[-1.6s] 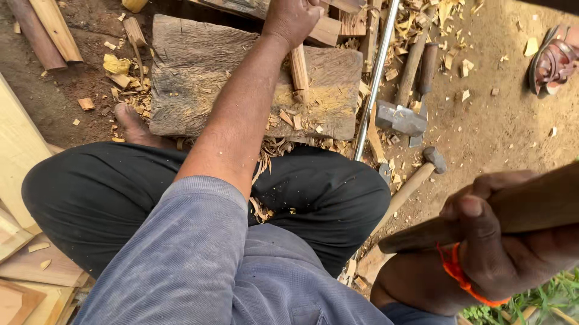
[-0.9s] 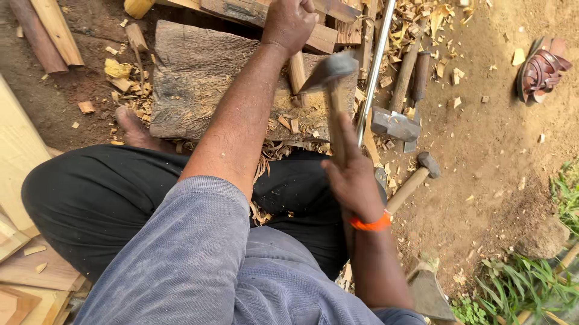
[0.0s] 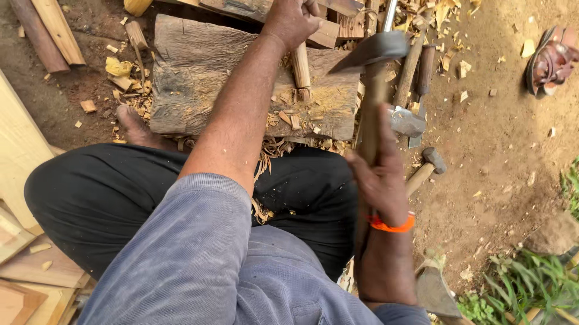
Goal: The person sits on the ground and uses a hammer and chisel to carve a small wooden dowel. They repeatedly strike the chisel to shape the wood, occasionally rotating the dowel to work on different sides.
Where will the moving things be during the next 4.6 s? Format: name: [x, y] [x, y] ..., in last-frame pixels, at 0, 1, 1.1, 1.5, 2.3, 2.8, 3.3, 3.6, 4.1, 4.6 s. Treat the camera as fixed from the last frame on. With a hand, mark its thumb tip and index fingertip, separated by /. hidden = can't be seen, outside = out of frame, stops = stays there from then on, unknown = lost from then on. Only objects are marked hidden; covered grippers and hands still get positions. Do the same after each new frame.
adze with a wooden handle: [372, 113] [359, 107] [414, 110] [344, 113] [389, 108] [388, 102] [391, 102] [409, 117] [430, 122] [368, 114]
left hand: [318, 23]/[312, 15] [298, 13]/[299, 17] [301, 8]/[300, 11] [298, 20]/[298, 12] [303, 21]/[303, 23] [309, 22]/[303, 22] [309, 23]/[301, 26] [312, 24]/[304, 24] [311, 26]/[305, 27] [309, 42]/[304, 38]
right hand: [346, 154]/[380, 105] [342, 155]/[369, 101] [379, 167]/[441, 120] [331, 155]/[353, 101] [355, 161]/[399, 107] [360, 160]/[406, 108] [362, 164]/[412, 115] [362, 168]/[416, 112] [373, 176]/[441, 113] [348, 162]/[383, 109]

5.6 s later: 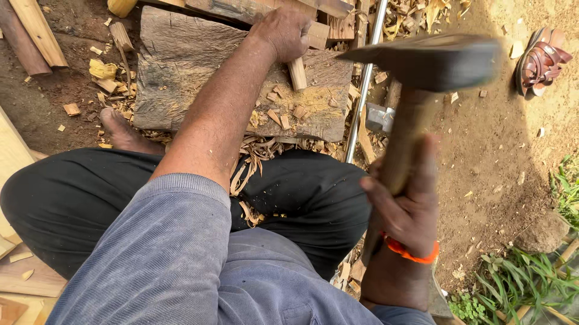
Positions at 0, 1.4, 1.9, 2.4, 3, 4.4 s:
adze with a wooden handle: [407, 131] [422, 86] [407, 80] [398, 76] [400, 97] [328, 128]
short wooden dowel: [297, 70] [327, 42] [331, 46] [332, 42] [333, 39] [244, 85]
left hand: [299, 39]/[300, 39] [330, 5]/[322, 0] [331, 9]/[324, 1] [334, 8]/[328, 3] [344, 6]/outside [263, 104]/[234, 79]
right hand: [360, 181]/[416, 131] [381, 134]/[440, 83] [376, 128]/[425, 76] [369, 117]/[416, 56] [372, 135]/[414, 84] [316, 160]/[343, 104]

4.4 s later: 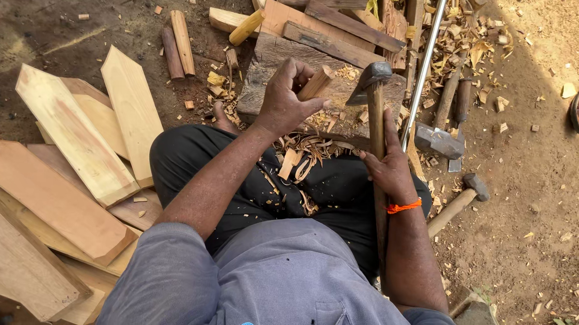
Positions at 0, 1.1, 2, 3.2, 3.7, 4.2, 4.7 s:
adze with a wooden handle: [376, 126] [333, 124] [322, 85] [301, 110] [313, 110] [314, 87] [304, 95]
short wooden dowel: [315, 84] [278, 71] [273, 68] [272, 74] stops
left hand: [326, 101]/[308, 79] [284, 39]/[294, 36] [283, 31]/[284, 42] [281, 37]/[281, 47] [274, 32]/[281, 48] [275, 37]/[278, 56] [274, 36]/[278, 51]
right hand: [363, 154]/[391, 106] [329, 157]/[341, 108] [318, 126]/[332, 64] [303, 137]/[301, 83] [307, 138]/[314, 89] [311, 128]/[315, 69] [306, 135]/[296, 82]

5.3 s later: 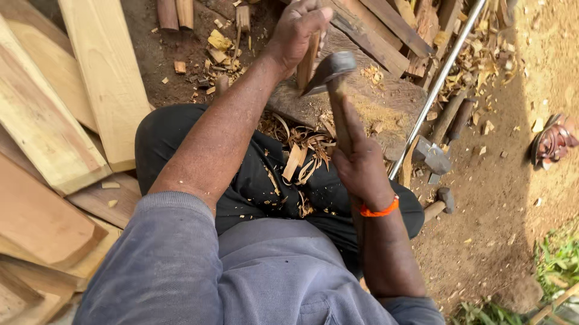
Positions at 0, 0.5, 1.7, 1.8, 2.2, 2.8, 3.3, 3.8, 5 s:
adze with a wooden handle: [341, 113] [354, 116] [371, 104] [353, 108] [382, 107] [363, 104] [369, 98] [347, 103] [407, 109]
left hand: [331, 16]/[326, 19] outside/[328, 27] [330, 10]/[328, 24] [332, 12]/[324, 32] [308, 5]/[323, 29] [318, 6]/[320, 26] [335, 13]/[329, 37] [328, 5]/[323, 34] outside/[321, 27]
right hand: [335, 144]/[349, 80] [336, 145]/[358, 91] [358, 150]/[384, 95] [346, 149]/[363, 95] [367, 152]/[399, 96] [349, 144]/[370, 89] [353, 142]/[380, 82] [345, 141]/[367, 83] [377, 153]/[427, 93]

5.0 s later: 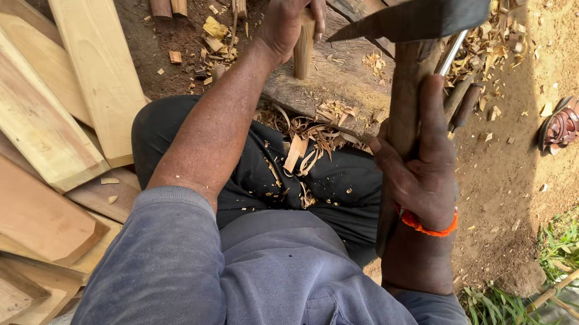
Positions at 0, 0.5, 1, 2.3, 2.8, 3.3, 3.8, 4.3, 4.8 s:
adze with a wooden handle: [407, 104] [384, 98] [367, 98] [345, 112] [358, 107] [347, 113] [340, 110] [356, 106] [360, 104]
short wooden dowel: [303, 48] [306, 49] [307, 48] [308, 50] [308, 50] [303, 50] [309, 52] [315, 51] [313, 58]
right hand: [376, 148]/[428, 88] [363, 143]/[397, 84] [350, 144]/[375, 84] [335, 144]/[352, 85] [347, 147]/[369, 90] [342, 152]/[356, 99] [335, 145]/[350, 86] [342, 141]/[363, 81] [349, 146]/[371, 89]

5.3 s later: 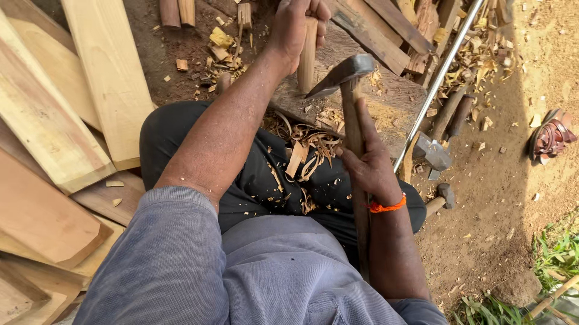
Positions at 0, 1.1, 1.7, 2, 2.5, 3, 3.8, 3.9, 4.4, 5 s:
adze with a wooden handle: [352, 117] [351, 106] [389, 104] [359, 110] [369, 107] [352, 116] [389, 100] [357, 100] [347, 103] [360, 106]
short wooden dowel: [308, 54] [308, 60] [311, 61] [314, 67] [312, 78] [306, 55] [308, 58] [306, 59] [310, 58] [312, 61]
left hand: outside/[319, 17] [332, 0]/[326, 24] [335, 13]/[334, 27] [337, 9]/[336, 24] [337, 10]/[335, 19] outside/[315, 13] [332, 8]/[323, 31] [331, 5]/[323, 35] [337, 10]/[324, 31] [334, 12]/[336, 24]
right hand: [336, 149]/[359, 98] [337, 143]/[360, 85] [367, 141]/[410, 85] [344, 146]/[368, 90] [356, 142]/[382, 86] [345, 147]/[364, 96] [368, 141]/[413, 83] [345, 145]/[367, 88] [341, 148]/[357, 92] [348, 144]/[370, 89]

